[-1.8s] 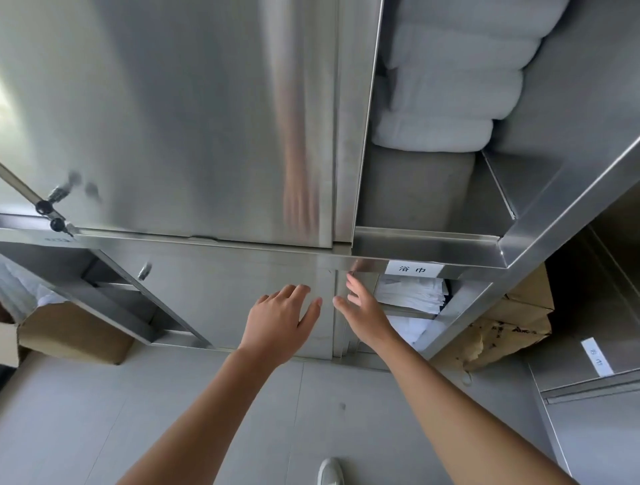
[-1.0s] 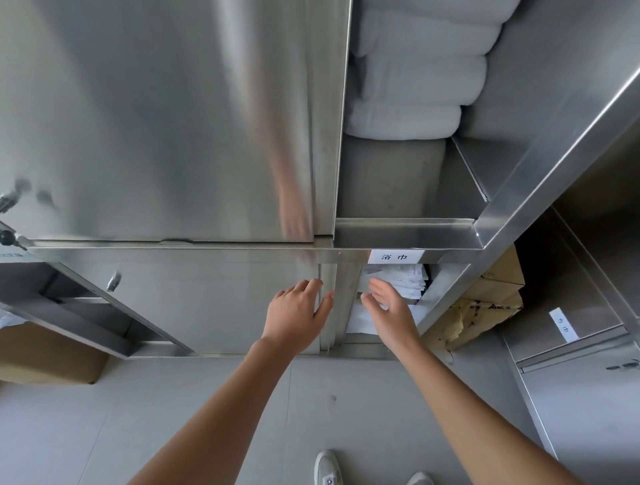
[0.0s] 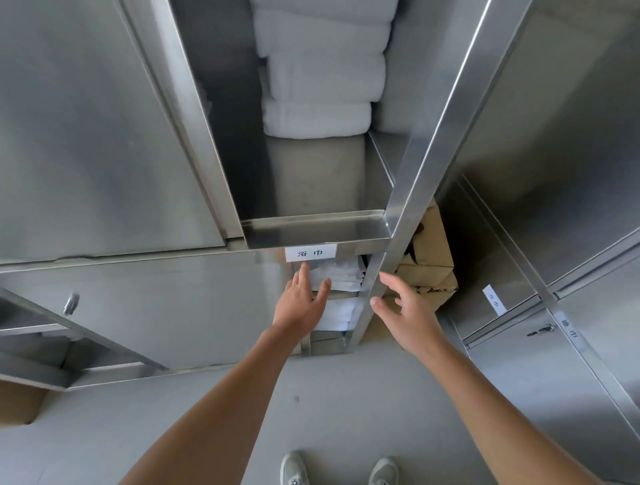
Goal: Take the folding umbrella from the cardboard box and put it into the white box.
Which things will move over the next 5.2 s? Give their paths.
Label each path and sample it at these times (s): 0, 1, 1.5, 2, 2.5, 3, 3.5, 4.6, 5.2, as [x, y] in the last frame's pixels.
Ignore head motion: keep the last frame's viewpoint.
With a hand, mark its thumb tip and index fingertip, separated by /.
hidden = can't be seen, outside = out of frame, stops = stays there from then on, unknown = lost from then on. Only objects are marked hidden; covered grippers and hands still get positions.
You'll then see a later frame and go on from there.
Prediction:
black folding umbrella: hidden [408, 232] [408, 232] [408, 232] [408, 232] [403, 238] [409, 224] [503, 235] [441, 350]
left hand: [327, 280]/[305, 260] [422, 264]/[400, 254] [474, 256]/[456, 248] [470, 235]/[451, 234] [447, 222]/[430, 222] [425, 223]/[412, 228] [436, 217]/[423, 217] [478, 267]/[449, 259] [443, 433]/[397, 419]
right hand: [374, 297]/[378, 272] [455, 267]/[460, 238] [503, 258]/[510, 237] [473, 229]/[471, 214] [435, 228]/[424, 214] [414, 241]/[396, 223] [419, 228]/[411, 214] [500, 258]/[497, 252] [457, 386]/[455, 376]

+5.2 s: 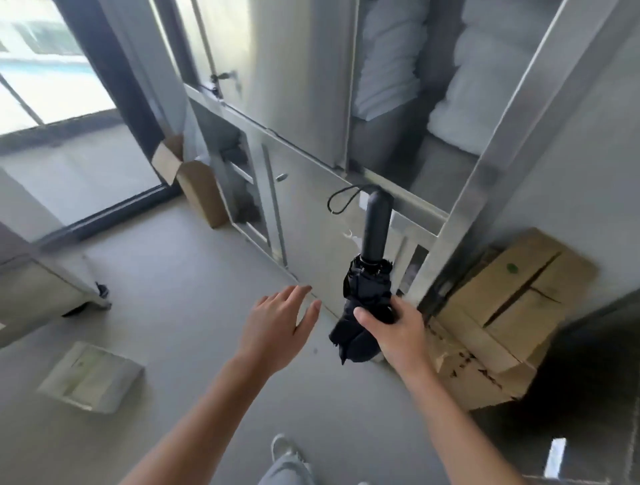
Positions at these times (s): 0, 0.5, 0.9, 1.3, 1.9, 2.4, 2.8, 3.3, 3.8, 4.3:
black folding umbrella: [367, 283] [91, 320] outside outside outside outside outside outside [77, 377] [83, 365]
left hand: [316, 302]/[309, 290] [32, 381]/[35, 372] outside outside outside outside outside outside [39, 397]/[44, 408] [48, 391]/[53, 401]
right hand: [357, 312]/[363, 309] [95, 353]/[105, 342] outside outside outside outside outside outside [63, 382]/[71, 380] [70, 370]/[77, 368]

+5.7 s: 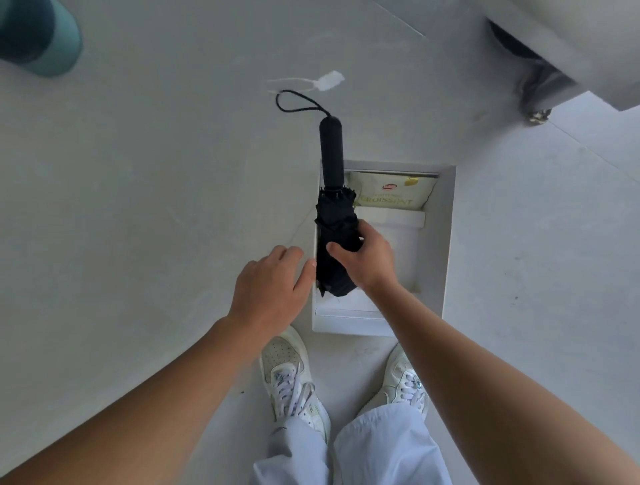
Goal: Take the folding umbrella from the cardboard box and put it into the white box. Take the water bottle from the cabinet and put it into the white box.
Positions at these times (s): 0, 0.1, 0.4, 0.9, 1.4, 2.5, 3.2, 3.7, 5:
black folding umbrella: [336, 212] [337, 212] [338, 212] [365, 211] [377, 214] hidden hidden hidden hidden
left hand: [309, 259]/[299, 259] [304, 260]/[294, 260] [300, 262]/[292, 265] [323, 273]/[313, 272] [346, 273]/[332, 271] unknown
right hand: [331, 241]/[340, 227] [329, 244]/[339, 230] [338, 249]/[350, 236] [374, 257]/[379, 259] [380, 268]/[393, 263] unknown

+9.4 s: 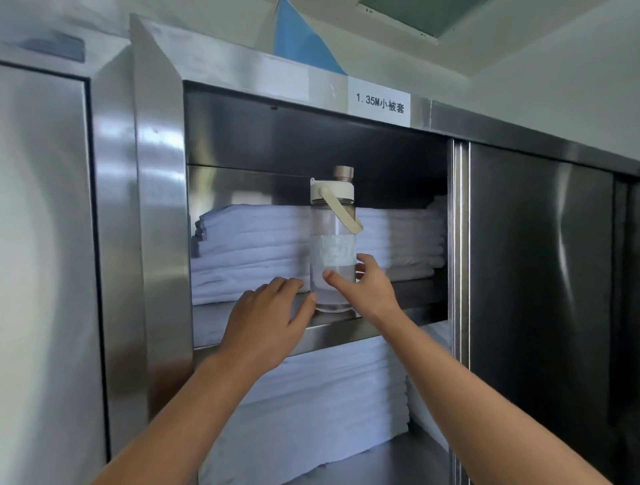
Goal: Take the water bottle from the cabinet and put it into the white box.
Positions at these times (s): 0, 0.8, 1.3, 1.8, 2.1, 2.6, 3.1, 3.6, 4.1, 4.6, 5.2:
clear water bottle with cream lid: [333, 243] [361, 248] [476, 442] outside outside hidden hidden hidden hidden hidden hidden
left hand: [309, 296]/[301, 290] [324, 306]/[315, 294] outside/[379, 453] outside outside unknown
right hand: [324, 271]/[348, 257] [341, 288]/[360, 271] outside/[480, 466] outside outside unknown

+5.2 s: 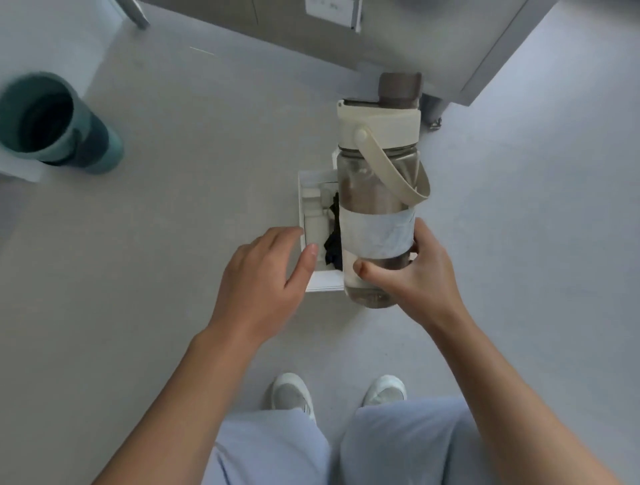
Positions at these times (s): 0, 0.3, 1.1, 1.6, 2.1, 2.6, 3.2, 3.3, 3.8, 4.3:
clear water bottle with cream lid: [377, 200] [388, 114] [362, 168] [367, 195] [380, 182] [360, 206] [369, 220] [368, 222] stops
left hand: [310, 246]/[302, 236] [329, 180]/[323, 165] [316, 208]/[313, 197] [325, 212]/[322, 206] [334, 205]/[330, 196] [326, 206]/[322, 199] [325, 204]/[322, 199] [323, 204]/[320, 200] [333, 207]/[329, 202] [332, 214]/[327, 208]
right hand: [359, 264]/[382, 231] [366, 179]/[392, 146] [350, 206]/[372, 177] [354, 226]/[375, 203] [363, 214]/[387, 195] [350, 234]/[371, 219] [350, 238]/[380, 231] [351, 241]/[380, 233] [364, 236]/[377, 215] [357, 237]/[370, 218]

